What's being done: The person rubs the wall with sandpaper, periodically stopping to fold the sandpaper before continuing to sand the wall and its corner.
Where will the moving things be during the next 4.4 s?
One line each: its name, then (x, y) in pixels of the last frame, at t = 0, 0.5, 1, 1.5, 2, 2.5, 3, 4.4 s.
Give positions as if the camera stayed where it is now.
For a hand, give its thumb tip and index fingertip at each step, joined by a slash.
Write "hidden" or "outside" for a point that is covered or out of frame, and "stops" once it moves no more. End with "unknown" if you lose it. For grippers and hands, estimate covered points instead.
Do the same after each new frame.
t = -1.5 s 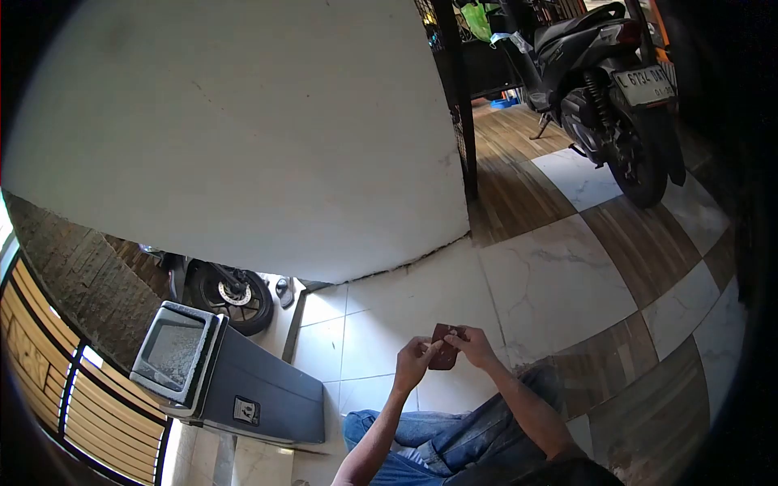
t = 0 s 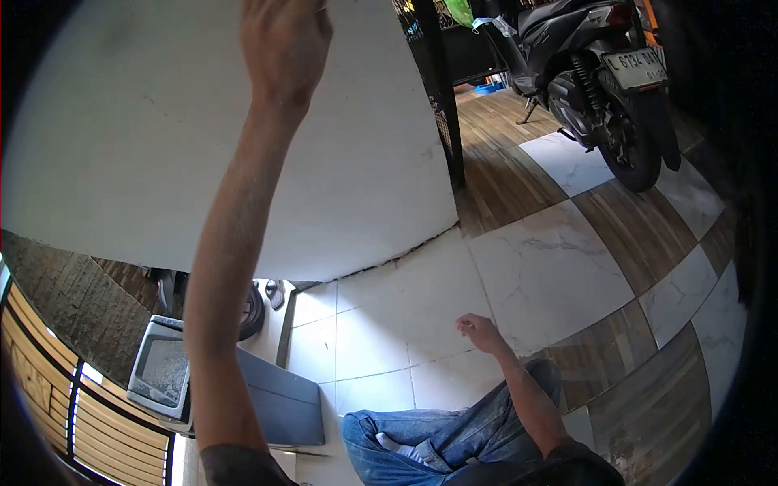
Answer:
reddish-brown sandpaper: hidden hidden hidden hidden hidden hidden (451, 316) (429, 316)
left hand: outside (354, 26)/outside (301, 4)/outside outside (346, 21)/outside (378, 48)/(401, 19) (452, 316)/(448, 311) (420, 311)/(423, 314)
right hand: (461, 323)/(460, 321) (454, 348)/(456, 343) (454, 355)/(456, 349) (456, 356)/(458, 348) (455, 356)/(457, 348) (455, 356)/(456, 348) (453, 330)/(453, 314) (449, 325)/(448, 329)

